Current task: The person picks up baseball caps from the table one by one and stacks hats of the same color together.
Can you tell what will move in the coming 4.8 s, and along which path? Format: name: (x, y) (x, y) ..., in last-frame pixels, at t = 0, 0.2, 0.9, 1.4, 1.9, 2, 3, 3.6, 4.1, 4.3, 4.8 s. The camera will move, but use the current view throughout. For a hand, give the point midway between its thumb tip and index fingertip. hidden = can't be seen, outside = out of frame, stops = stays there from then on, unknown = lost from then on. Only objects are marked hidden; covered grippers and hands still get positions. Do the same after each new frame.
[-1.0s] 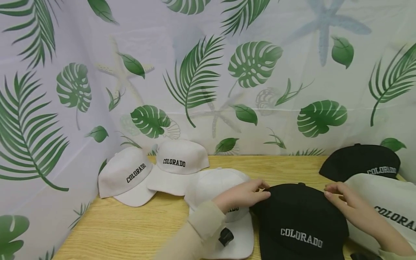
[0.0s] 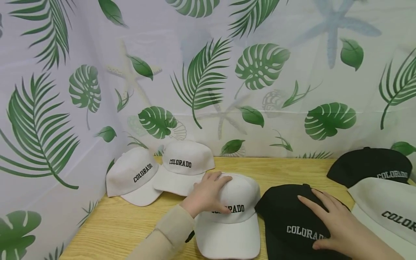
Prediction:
black Colorado baseball cap: (304, 225) (303, 220) (298, 212) stops
white Colorado baseball cap: (228, 213) (224, 214) (217, 217) stops
white Colorado baseball cap: (183, 167) (183, 167) (183, 167) (183, 167) (183, 167) (183, 167) (183, 167) (181, 166) (180, 160) (182, 156) (194, 156)
left hand: (236, 188) (232, 190) (224, 194) (215, 193) (213, 193) (212, 193) (178, 179) (174, 177) (169, 170) (168, 167) (173, 166)
right hand: (301, 212) (300, 206) (297, 194) (298, 195) stops

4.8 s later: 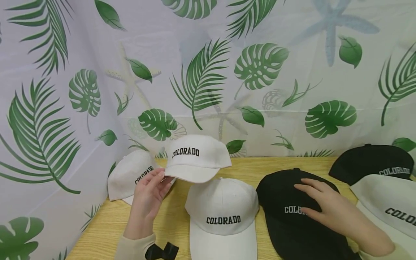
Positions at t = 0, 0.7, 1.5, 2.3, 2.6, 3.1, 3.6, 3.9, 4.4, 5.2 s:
white Colorado baseball cap: (195, 158) (208, 175) (222, 202) (221, 223) (221, 222) (221, 222) (221, 222) (221, 222) (222, 217) (223, 217)
left hand: (175, 168) (202, 190) (224, 217) (220, 217) (202, 193) (196, 183) (201, 183) stops
right hand: (297, 193) (287, 199) (279, 206) (274, 212) (272, 214) (256, 232) (238, 257) (235, 258) (229, 254) (234, 248)

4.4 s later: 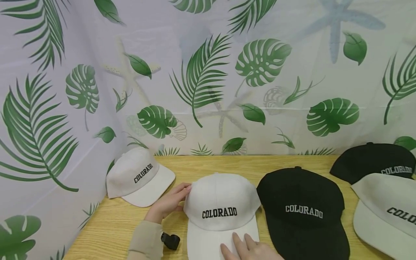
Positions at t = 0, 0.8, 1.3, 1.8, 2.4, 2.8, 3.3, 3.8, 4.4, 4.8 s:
white Colorado baseball cap: (222, 215) (223, 216) (219, 214) (212, 207) stops
left hand: (202, 181) (201, 181) (198, 181) (188, 184) (196, 203) (196, 203) (193, 202) (194, 206) (186, 183) (192, 185)
right hand: (229, 253) (234, 247) (231, 245) (227, 234) (244, 199) (244, 199) (246, 202) (243, 207) (231, 231) (235, 231)

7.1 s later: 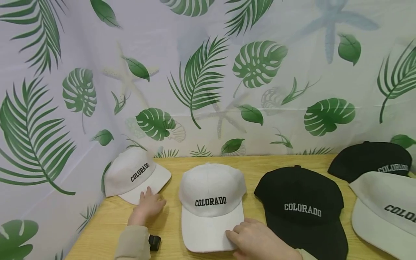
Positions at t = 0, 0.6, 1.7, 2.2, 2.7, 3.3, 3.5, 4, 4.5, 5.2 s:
white Colorado baseball cap: (136, 176) (135, 175) (145, 168) (156, 147) (195, 161) (211, 183) (212, 190) (214, 198) stops
left hand: (174, 193) (171, 182) (159, 172) (152, 160) (169, 166) (216, 199) (221, 211) (223, 223) (190, 166) (195, 165)
right hand: (237, 239) (237, 240) (238, 236) (241, 227) (247, 210) (252, 204) (253, 203) (251, 203) (247, 168) (238, 160)

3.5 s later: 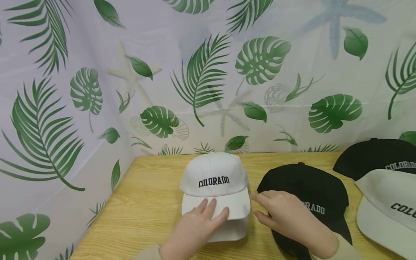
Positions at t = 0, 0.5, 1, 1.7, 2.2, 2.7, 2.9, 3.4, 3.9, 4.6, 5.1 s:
white Colorado baseball cap: (215, 186) (217, 195) (218, 194) (218, 194) (217, 201) (219, 198) (218, 197) (216, 195) (217, 202) stops
left hand: (224, 207) (226, 218) (193, 163) (199, 162) (199, 164) (200, 165) (200, 167) (197, 164) (189, 179) (204, 195) (200, 207)
right hand: (255, 200) (253, 200) (250, 165) (241, 157) (240, 165) (241, 161) (242, 160) (243, 161) (248, 173) (246, 194) (244, 209)

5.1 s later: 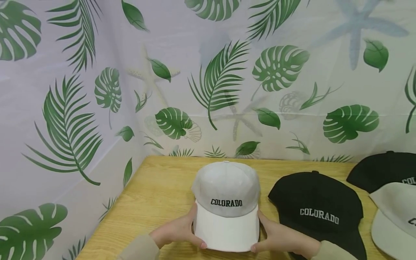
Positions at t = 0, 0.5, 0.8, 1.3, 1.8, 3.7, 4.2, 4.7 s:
left hand: (210, 209) (210, 212) (208, 211) (206, 208) (219, 200) (227, 206) (227, 205) (224, 198)

